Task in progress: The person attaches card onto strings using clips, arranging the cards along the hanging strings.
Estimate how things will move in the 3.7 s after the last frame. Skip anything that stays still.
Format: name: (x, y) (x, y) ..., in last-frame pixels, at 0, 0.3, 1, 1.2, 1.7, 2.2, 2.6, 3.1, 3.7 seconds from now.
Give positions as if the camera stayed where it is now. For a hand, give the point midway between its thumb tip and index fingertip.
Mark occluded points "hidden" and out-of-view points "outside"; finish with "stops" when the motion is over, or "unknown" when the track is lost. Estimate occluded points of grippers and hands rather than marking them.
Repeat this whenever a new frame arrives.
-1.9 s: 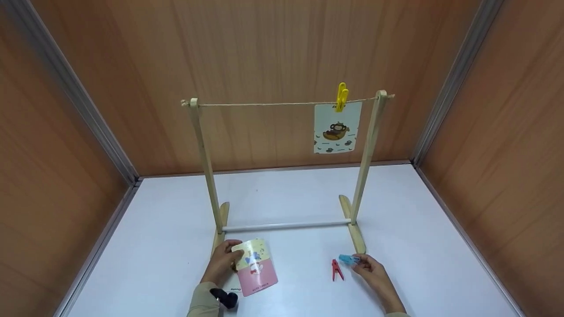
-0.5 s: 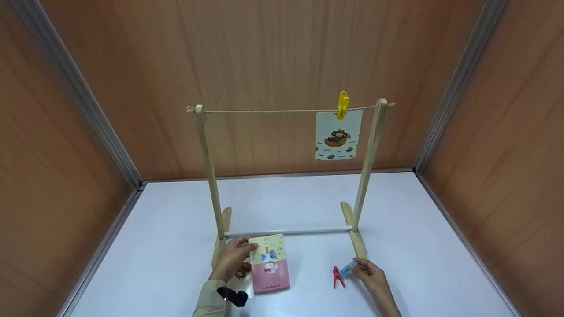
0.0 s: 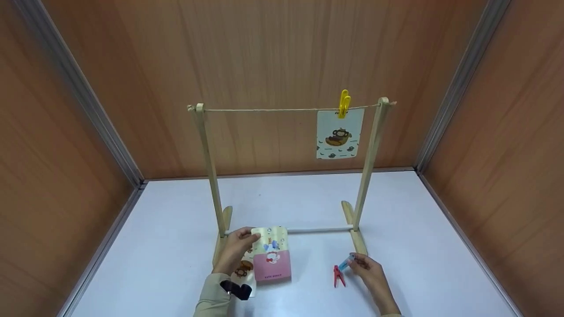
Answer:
pink and yellow cartoon card: (271, 254) (272, 247) (277, 223) (279, 216) (282, 204) (281, 189) (285, 182) (290, 172) (295, 163)
blue clothespin: (346, 262) (345, 258) (344, 237) (342, 231) (339, 215) (336, 199) (331, 187) (327, 171) (322, 152)
left hand: (255, 233) (256, 226) (260, 206) (261, 201) (264, 188) (264, 175) (268, 167) (272, 156) (277, 147)
right hand: (346, 257) (344, 253) (342, 233) (340, 227) (338, 211) (334, 194) (331, 182) (328, 165) (323, 146)

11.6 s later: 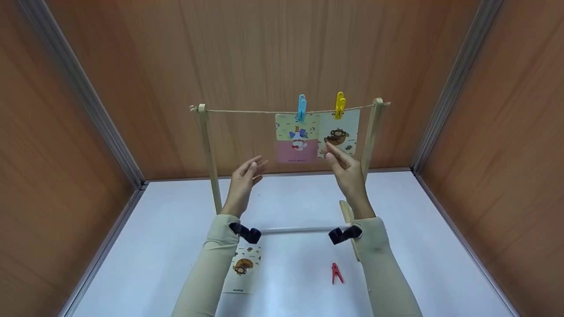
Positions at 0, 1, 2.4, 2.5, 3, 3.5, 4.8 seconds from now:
left hand: (254, 160) (242, 209) (238, 243) (239, 244) (240, 252) (240, 256) (243, 258)
right hand: (323, 149) (330, 202) (333, 256) (333, 260) (331, 272) stops

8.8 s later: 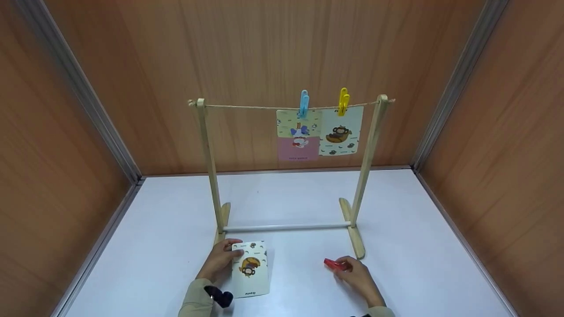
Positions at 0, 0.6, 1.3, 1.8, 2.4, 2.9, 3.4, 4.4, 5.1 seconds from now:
white monkey card: (250, 269) (251, 267) (250, 266) (250, 265) (248, 258) (247, 250) (248, 237) (250, 215) (251, 201)
red clothespin: (334, 265) (335, 265) (333, 264) (333, 265) (332, 263) (330, 258) (327, 250) (316, 232) (307, 211)
left hand: (239, 248) (239, 248) (237, 246) (236, 245) (234, 238) (232, 230) (231, 219) (233, 197) (234, 184)
right hand: (332, 268) (333, 267) (332, 264) (331, 262) (330, 258) (327, 253) (324, 245) (312, 226) (303, 207)

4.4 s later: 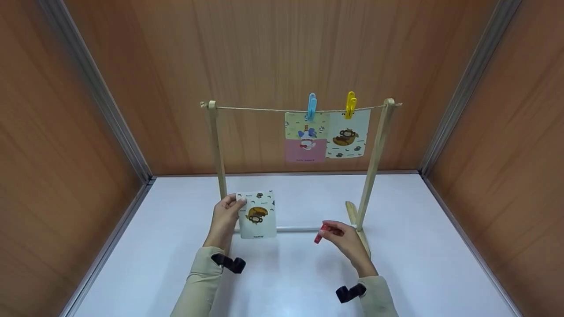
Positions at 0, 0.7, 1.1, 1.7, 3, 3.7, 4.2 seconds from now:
white monkey card: (256, 215) (258, 201) (259, 192) (259, 181) (260, 159) (262, 152) (261, 145)
red clothespin: (322, 233) (313, 213) (309, 202) (299, 183) (289, 146) (285, 134) (282, 122)
left hand: (241, 197) (242, 184) (242, 175) (240, 164) (242, 142) (243, 133) (242, 125)
right hand: (318, 227) (309, 208) (305, 196) (297, 177) (288, 140) (285, 128) (281, 116)

